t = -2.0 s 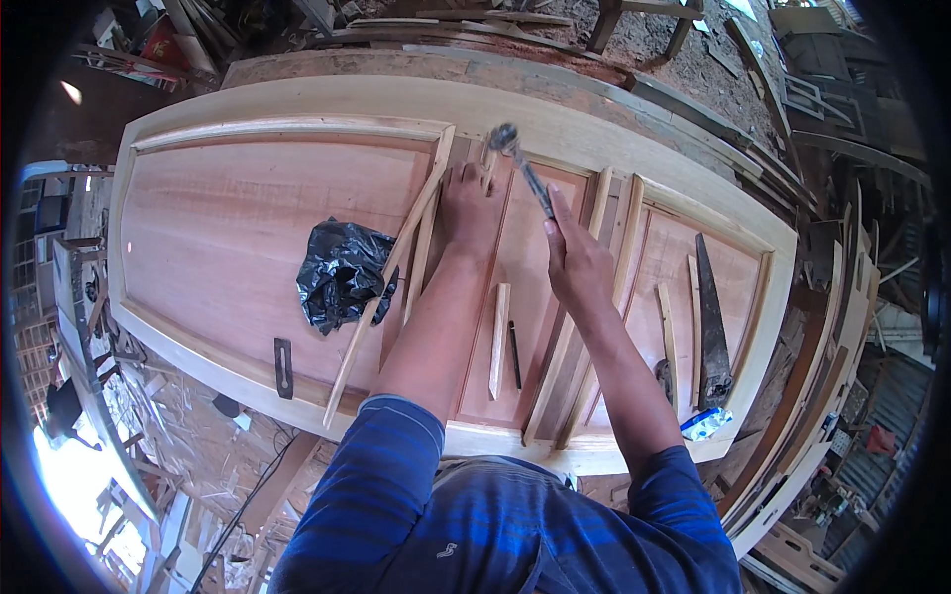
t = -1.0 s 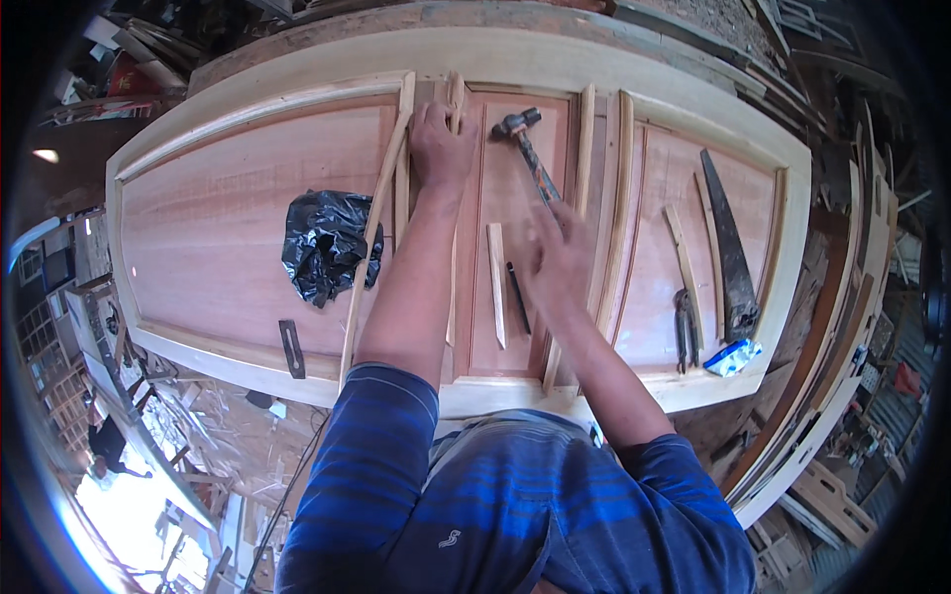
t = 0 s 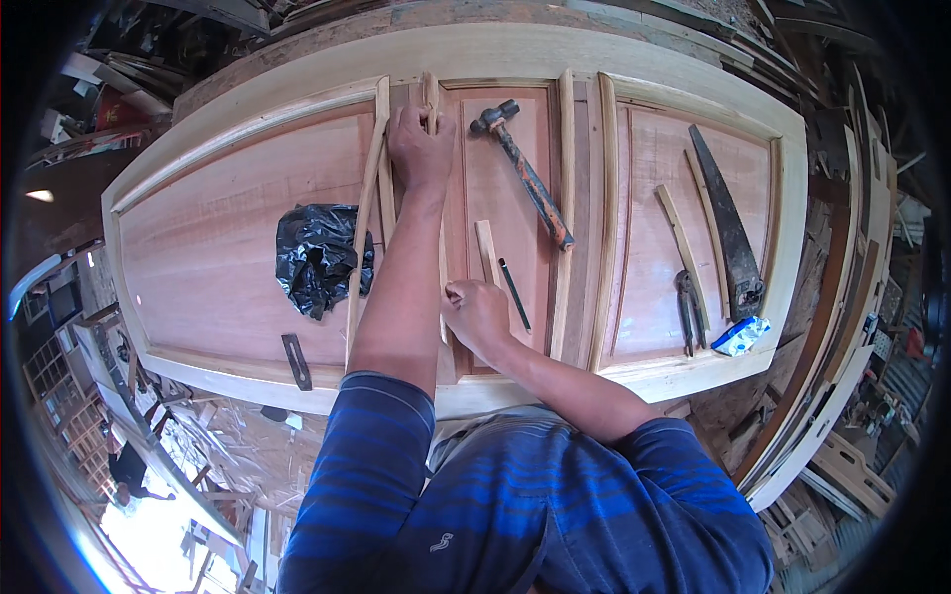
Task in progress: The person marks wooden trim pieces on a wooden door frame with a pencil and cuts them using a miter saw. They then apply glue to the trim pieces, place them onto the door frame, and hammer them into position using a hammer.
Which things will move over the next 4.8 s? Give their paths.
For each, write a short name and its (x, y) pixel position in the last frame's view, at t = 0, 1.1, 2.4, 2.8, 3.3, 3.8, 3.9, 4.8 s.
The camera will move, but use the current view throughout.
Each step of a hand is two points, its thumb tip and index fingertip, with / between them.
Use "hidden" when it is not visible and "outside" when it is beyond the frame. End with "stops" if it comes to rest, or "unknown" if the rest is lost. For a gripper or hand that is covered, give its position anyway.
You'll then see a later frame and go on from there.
ball-peen hammer: (523, 166) (522, 131) (480, 99) (475, 118) (461, 98) (474, 117) stops
long wooden trim strip: (443, 215) (433, 115) (436, 113) (438, 120) stops
right hand: (439, 297)/(450, 302) (538, 174)/(547, 161) (506, 146)/(509, 109) (499, 150)/(502, 121) (490, 143)/(494, 110) (498, 144)/(502, 118) (497, 148)/(500, 123) (496, 138)/(502, 116)

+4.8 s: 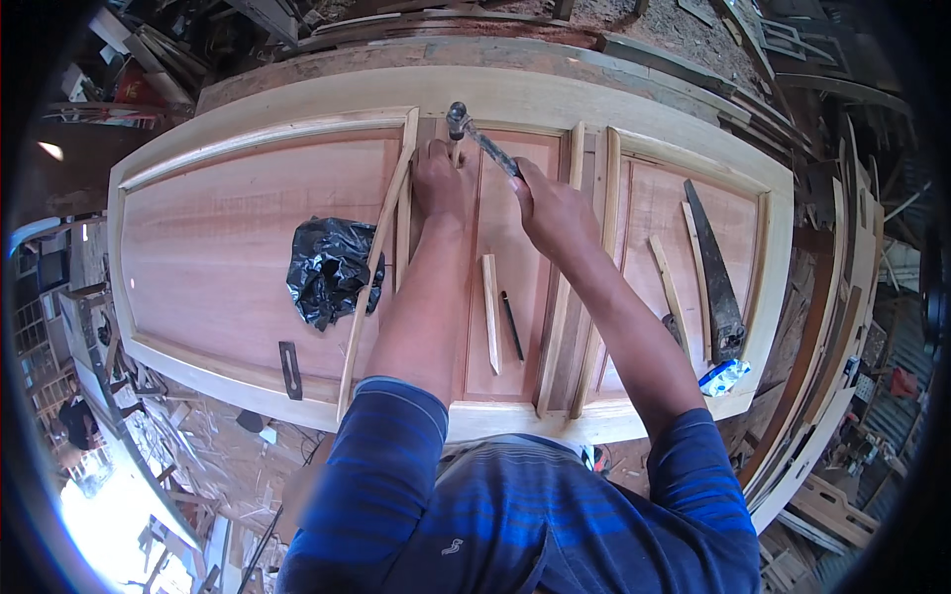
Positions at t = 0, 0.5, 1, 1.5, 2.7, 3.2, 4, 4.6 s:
ball-peen hammer: (496, 154) (500, 123) (501, 140) (494, 135) (505, 133) (539, 169) (486, 152) (498, 112)
long wooden trim strip: (455, 157) (449, 155) (450, 156) (451, 157) (453, 156) (441, 226) (449, 173) (455, 163)
right hand: (514, 179)/(520, 159) (522, 167)/(531, 142) (520, 177)/(526, 154) (514, 174)/(517, 152) (527, 173)/(530, 145) (543, 208)/(552, 186) (516, 196)/(510, 151) (520, 168)/(519, 115)

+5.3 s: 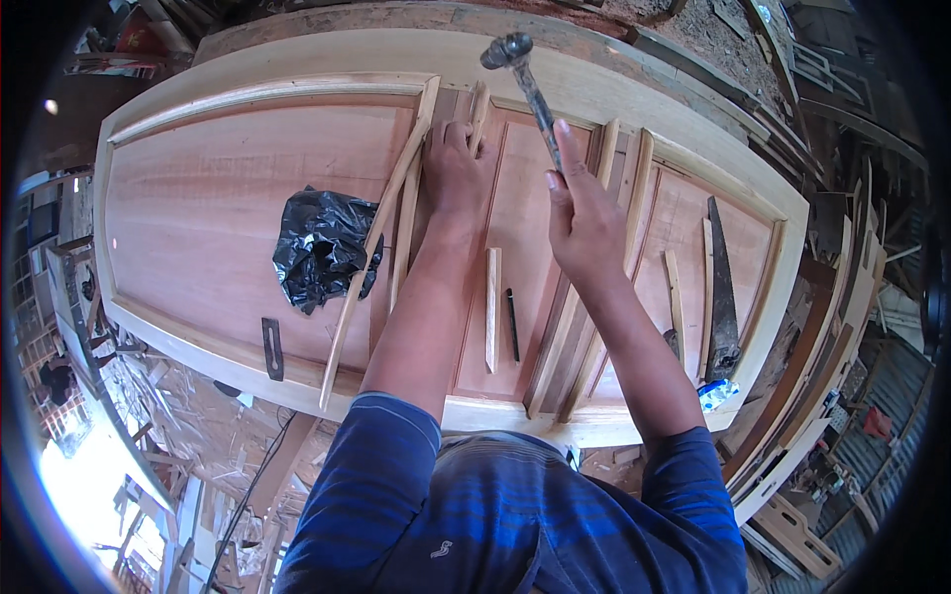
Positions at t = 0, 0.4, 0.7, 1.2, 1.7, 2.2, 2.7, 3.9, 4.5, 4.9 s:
ball-peen hammer: (539, 111) (534, 128) (518, 149) (525, 144) (541, 160) (544, 134) (550, 90) (546, 99) (548, 96) (537, 108)
long wooden trim strip: (475, 143) (478, 143) (478, 145) (471, 147) (454, 211) (448, 209) stops
left hand: (484, 143)/(472, 131) (480, 143)/(471, 134) (481, 141)/(469, 133) (479, 142)/(464, 136) (475, 137)/(459, 125) (465, 172)/(450, 160) (454, 204)/(445, 190) stops
right hand: (550, 184)/(559, 132) (541, 198)/(545, 150) (536, 206)/(533, 161) (538, 207)/(533, 157) (535, 215)/(552, 168) (550, 163)/(555, 135) (567, 109)/(557, 87) (557, 123)/(554, 97) (559, 122)/(555, 96) (553, 116)/(548, 89)

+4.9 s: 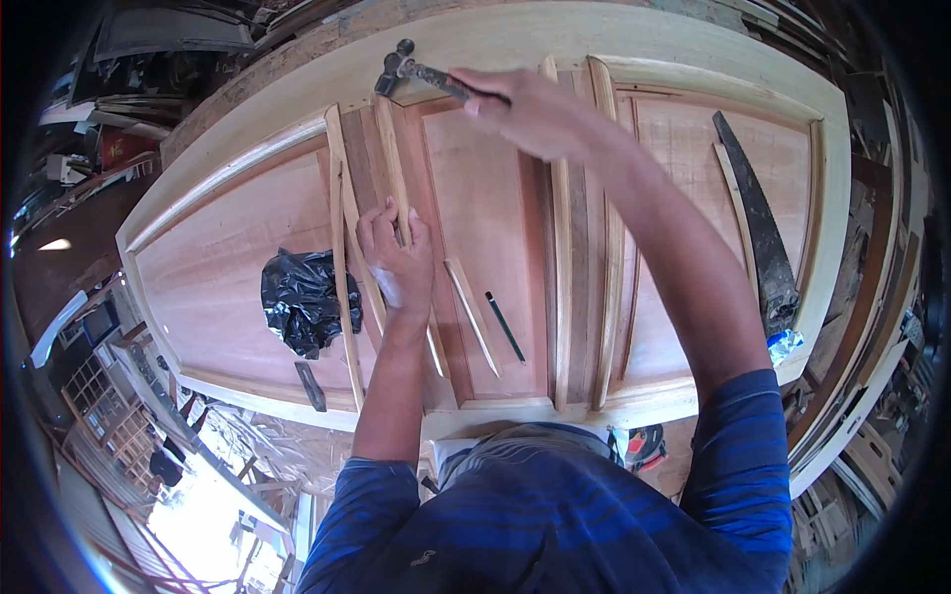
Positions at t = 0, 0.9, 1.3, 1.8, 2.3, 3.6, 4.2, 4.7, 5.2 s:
ball-peen hammer: (446, 83) (469, 60) (445, 76) (460, 80) (353, 107) (438, 140) (555, 289) (554, 305) (534, 310)
long wooden trim strip: (406, 232) (409, 228) (405, 232) (407, 229) (412, 231) (419, 223) (422, 244) stops
left hand: (410, 213)/(394, 205) (414, 216)/(396, 205) (412, 216)/(396, 206) (412, 218)/(395, 208) (418, 211)/(401, 199) (422, 206)/(408, 193) (442, 311)/(427, 305) (443, 308)/(429, 303) (443, 316)/(430, 307)
right hand: (464, 86)/(454, 54) (472, 99)/(469, 66) (464, 96)/(457, 65) (482, 120)/(472, 80) (417, 97)/(411, 80) (501, 183)/(455, 146) (570, 337)/(572, 307) (568, 352)/(570, 326) (556, 356)/(551, 329)

